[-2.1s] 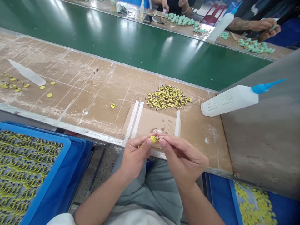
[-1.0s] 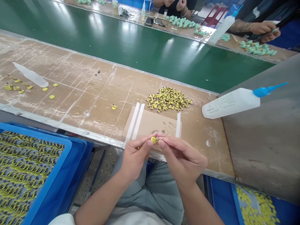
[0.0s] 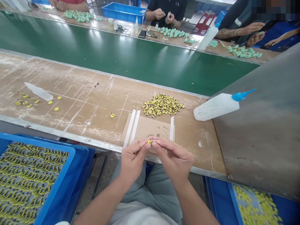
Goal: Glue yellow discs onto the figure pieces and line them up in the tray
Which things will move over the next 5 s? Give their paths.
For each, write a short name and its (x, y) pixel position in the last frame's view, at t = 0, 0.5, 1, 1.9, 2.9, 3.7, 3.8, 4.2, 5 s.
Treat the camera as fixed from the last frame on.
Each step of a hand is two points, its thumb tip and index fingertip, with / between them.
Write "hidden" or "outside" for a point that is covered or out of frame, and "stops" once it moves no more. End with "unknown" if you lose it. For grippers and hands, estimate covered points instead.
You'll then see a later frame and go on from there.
yellow disc: (150, 142) (160, 139) (168, 138) (167, 137) (124, 133) (115, 130) (115, 128) (115, 123) (116, 116)
black and yellow figure piece: (151, 142) (162, 140) (170, 138) (169, 137) (125, 133) (116, 129) (116, 126) (116, 121) (115, 114)
yellow disc: hidden hidden hidden hidden hidden hidden hidden (88, 144) (106, 145)
left hand: (150, 146)/(152, 137) (163, 143)/(166, 133) (173, 141)/(176, 133) (170, 141)/(172, 133) (122, 138)/(124, 130) (109, 133)/(112, 127) (102, 128)/(108, 124) (85, 130)/(92, 122) (108, 135)/(107, 131)
right hand: (154, 147)/(156, 143) (166, 143)/(169, 140) (176, 141)/(179, 138) (174, 137)/(175, 135) (126, 131)/(130, 129) (116, 127)/(119, 127) (116, 124)/(119, 124) (113, 116)/(114, 115) (107, 150)/(108, 147)

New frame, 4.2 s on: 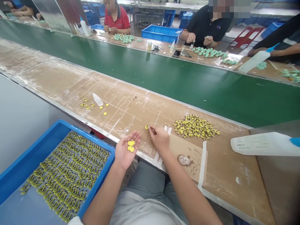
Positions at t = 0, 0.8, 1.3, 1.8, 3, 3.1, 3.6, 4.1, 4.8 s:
yellow disc: (152, 136) (150, 128) stops
black and yellow figure piece: (152, 134) (149, 126) stops
yellow disc: (131, 149) (146, 155) (170, 165) (169, 158) (170, 153) (171, 152) (174, 149) (175, 151) (174, 151)
black and yellow figure piece: hidden hidden hidden hidden (210, 147) (210, 149) (193, 159) (191, 160) (194, 160)
left hand: (130, 137)/(135, 132) (147, 146)/(148, 143) (167, 161)/(169, 158) (168, 158)/(168, 154) (170, 155)/(169, 150) (170, 153)/(170, 147) (175, 151)/(172, 145) stops
right hand: (150, 129)/(149, 128) (148, 160)/(147, 157) (176, 166)/(174, 159) (178, 159)/(176, 153) (210, 148)/(211, 142) (210, 150)/(210, 145) (196, 162)/(197, 160) (193, 162)/(194, 159) (196, 163)/(198, 159)

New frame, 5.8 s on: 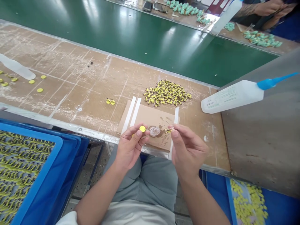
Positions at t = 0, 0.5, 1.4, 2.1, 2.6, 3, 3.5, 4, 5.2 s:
yellow disc: (142, 129) (148, 133) (143, 130) (147, 133) (150, 136) (150, 136) (150, 137) (150, 137) (149, 142)
black and yellow figure piece: (168, 131) (161, 134) (156, 129) (166, 133) (155, 136) (155, 136) (154, 137) (152, 137) (151, 142)
left hand: (142, 131)/(141, 124) (146, 135)/(147, 129) (143, 133)/(141, 126) (147, 135)/(147, 128) (151, 138)/(150, 131) (150, 138)/(150, 131) (151, 139)/(150, 132) (151, 140)/(149, 133) (150, 147)/(150, 139)
right hand: (171, 133)/(175, 127) (165, 135)/(167, 130) (162, 135)/(157, 128) (170, 134)/(172, 129) (159, 140)/(161, 134) (159, 140)/(160, 134) (158, 141)/(159, 136) (156, 141)/(157, 136) (155, 145)/(157, 142)

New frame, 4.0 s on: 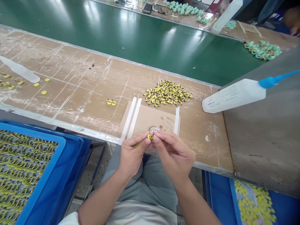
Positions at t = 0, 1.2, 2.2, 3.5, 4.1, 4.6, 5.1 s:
yellow disc: (150, 137) (149, 142) (144, 144) (117, 107) stops
black and yellow figure piece: (152, 137) (151, 142) (145, 144) (116, 105) stops
yellow disc: hidden hidden hidden (86, 149) (90, 149) (110, 154) (133, 162)
yellow disc: hidden hidden hidden (90, 141) (94, 142) (111, 148) (118, 149)
left hand: (151, 140)/(149, 133) (150, 147)/(150, 139) (143, 150)/(148, 140) (80, 132)/(89, 126) (85, 134)/(92, 131) (109, 139)/(115, 139) (134, 165)/(139, 157)
right hand: (156, 141)/(156, 136) (155, 145)/(156, 141) (149, 146)/(150, 142) (115, 107)/(117, 106) (98, 152)/(97, 148) (112, 158)/(110, 154) (134, 164)/(141, 150)

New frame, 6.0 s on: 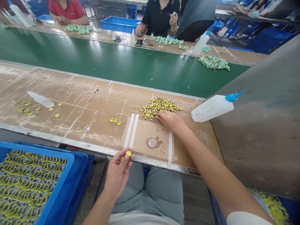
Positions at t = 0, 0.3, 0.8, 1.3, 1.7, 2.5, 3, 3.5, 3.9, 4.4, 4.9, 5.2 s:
yellow disc: (128, 153) (132, 149) (135, 139) (135, 139) (135, 140) (136, 140) (137, 141) (145, 149) (147, 149) stops
black and yellow figure piece: hidden (158, 117) (161, 138) (155, 142) (154, 141) (153, 141) (165, 142) (150, 149) stops
yellow disc: (122, 159) (124, 156) (126, 150) (129, 144) (129, 144) (128, 145) (130, 147) hidden hidden hidden hidden hidden
left hand: (129, 155)/(128, 148) (132, 151)/(131, 144) (135, 141)/(134, 135) (135, 141)/(134, 135) (136, 141)/(135, 136) (135, 141)/(135, 136) (137, 143)/(136, 137) (144, 149)/(146, 144) (146, 149)/(146, 142) (148, 151)/(149, 143) stops
right hand: (158, 118)/(157, 116) (161, 119)/(160, 120) (163, 140)/(164, 137) (158, 144)/(158, 140) (156, 144)/(155, 141) (157, 146)/(154, 140) (167, 143)/(169, 139) (155, 152)/(156, 148) (156, 152)/(156, 148) (157, 153)/(158, 149) (156, 153)/(156, 150) (155, 152)/(155, 149)

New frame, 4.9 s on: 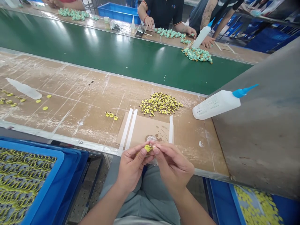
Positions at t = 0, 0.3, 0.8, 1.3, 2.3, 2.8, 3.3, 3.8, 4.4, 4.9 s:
yellow disc: (147, 148) (148, 148) (147, 149) (146, 147) (157, 151) (149, 153) (118, 152) (97, 144) (95, 132) (93, 124)
black and yellow figure piece: (151, 148) (151, 148) (149, 149) (148, 148) (161, 152) (152, 154) (118, 152) (96, 144) (100, 120) (93, 121)
yellow disc: hidden hidden hidden hidden hidden hidden hidden (89, 157) (83, 149) (84, 152)
left hand: (147, 149)/(148, 142) (147, 149)/(148, 142) (147, 149)/(148, 143) (146, 149)/(147, 143) (157, 156)/(157, 144) (149, 156)/(150, 148) (119, 156)/(122, 147) (99, 147)/(101, 139) (82, 146)/(82, 136) (86, 148)/(86, 140)
right hand: (156, 152)/(157, 149) (155, 151)/(156, 148) (154, 152)/(155, 150) (152, 151)/(152, 148) (162, 154)/(164, 151) (153, 152)/(153, 150) (123, 150)/(125, 149) (101, 143)/(107, 139) (102, 122)/(103, 120) (99, 149)/(91, 143)

